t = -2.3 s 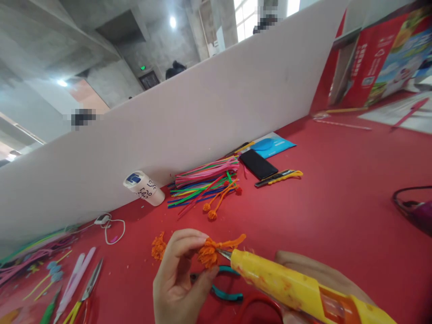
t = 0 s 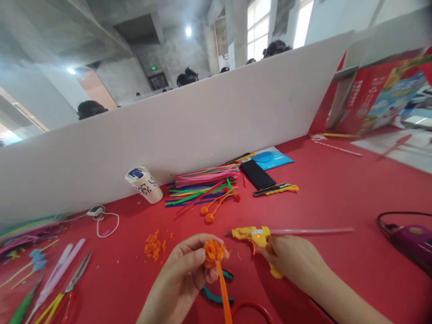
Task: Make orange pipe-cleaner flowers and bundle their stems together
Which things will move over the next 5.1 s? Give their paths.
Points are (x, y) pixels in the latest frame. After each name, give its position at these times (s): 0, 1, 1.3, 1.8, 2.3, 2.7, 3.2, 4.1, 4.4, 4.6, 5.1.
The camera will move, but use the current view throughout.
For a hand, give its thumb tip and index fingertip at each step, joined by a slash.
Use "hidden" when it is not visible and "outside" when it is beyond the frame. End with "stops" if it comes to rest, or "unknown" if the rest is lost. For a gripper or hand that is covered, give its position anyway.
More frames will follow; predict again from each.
orange pipe-cleaner flower with long stem: (213, 252) (224, 262) (225, 263) (224, 262) (225, 261) (227, 256) (231, 256) (235, 254) stops
left hand: (206, 250)/(216, 242) (231, 272)/(224, 249) (231, 276)/(224, 250) (233, 275)/(223, 251) (220, 258)/(226, 249) (219, 254)/(222, 240) (223, 265)/(225, 250) (227, 263)/(230, 247) stops
right hand: (262, 242)/(273, 255) (249, 261)/(245, 271) (248, 262)/(245, 275) (245, 262)/(243, 278) (243, 260)/(228, 259) (244, 266)/(243, 268) (250, 259)/(244, 259) (254, 253)/(245, 255) (252, 252)/(245, 258) (252, 251)/(246, 261) (252, 251)/(246, 264)

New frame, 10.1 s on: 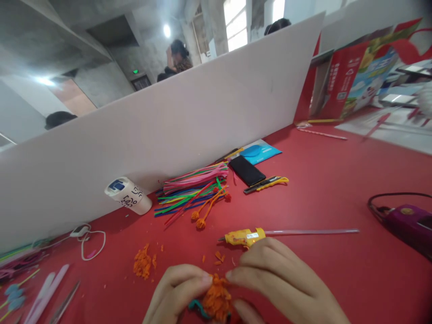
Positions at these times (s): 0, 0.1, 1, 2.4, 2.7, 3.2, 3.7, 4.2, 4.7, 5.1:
orange pipe-cleaner flower with long stem: hidden (215, 288) (218, 279) (223, 258) (219, 257) (223, 273) (222, 284) outside (213, 279) (218, 280)

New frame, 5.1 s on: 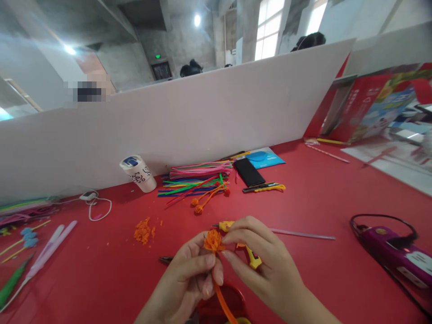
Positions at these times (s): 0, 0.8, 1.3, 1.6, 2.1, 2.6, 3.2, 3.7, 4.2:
orange pipe-cleaner flower with long stem: (214, 241) (212, 244) (216, 249) (218, 254) (218, 255) (211, 249) (210, 241) (215, 235) (210, 227)
left hand: (218, 255)/(222, 247) (207, 249)/(215, 237) (213, 262)/(212, 247) (211, 264)/(215, 250) (213, 264)/(216, 252) (207, 260)/(206, 248) (212, 251)/(209, 231) (202, 241)/(208, 229) (210, 246)/(211, 241)
right hand: (228, 248)/(223, 248) (229, 247)/(220, 251) (234, 244)/(224, 246) (234, 249)/(224, 250) (234, 248)/(224, 255) (240, 246)/(227, 241) (234, 241)/(222, 234) (219, 244)/(216, 251) (212, 245)/(214, 252)

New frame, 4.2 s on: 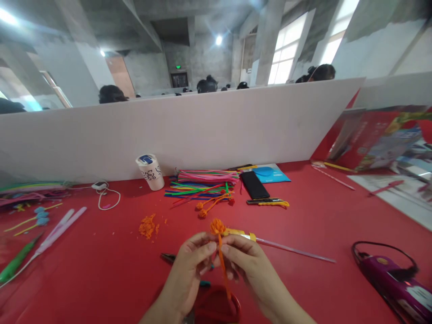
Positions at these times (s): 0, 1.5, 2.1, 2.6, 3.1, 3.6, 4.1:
orange pipe-cleaner flower with long stem: (218, 228) (171, 248) (180, 227) (189, 255) (188, 260) (181, 238) (180, 233)
teal-handled pliers: (196, 273) (196, 273) (187, 267) (185, 288) (176, 283) (178, 269) (178, 269)
left hand: (217, 245)/(218, 241) (171, 261)/(171, 261) (183, 236)/(181, 239) (191, 255)/(194, 260) (191, 259)/(195, 263) (183, 244)/(185, 247) (184, 239)/(186, 245)
right hand: (220, 244)/(219, 252) (193, 320)/(186, 316) (207, 267)/(204, 268) (197, 265)/(195, 272) (193, 275)/(192, 280) (220, 244)/(218, 250) (201, 237)/(200, 242)

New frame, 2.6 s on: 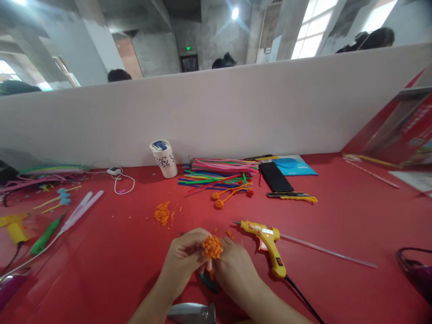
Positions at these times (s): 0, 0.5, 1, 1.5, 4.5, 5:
orange pipe-cleaner flower with long stem: (213, 248) (213, 253) (200, 228) (198, 222) (187, 232) (179, 226)
large scissors with red and yellow handles: (211, 314) (211, 314) (211, 314) (211, 314) hidden (216, 256)
teal-handled pliers: (208, 280) (199, 274) (207, 264) stops
left hand: (215, 248)/(218, 253) (217, 252)/(219, 256) (203, 234)/(205, 237) (203, 228)/(204, 234) (212, 226)/(211, 235) (200, 236)/(195, 247)
right hand: (214, 254)/(213, 261) (211, 264)/(209, 268) (240, 236)/(237, 242) (218, 227)/(217, 232) unknown

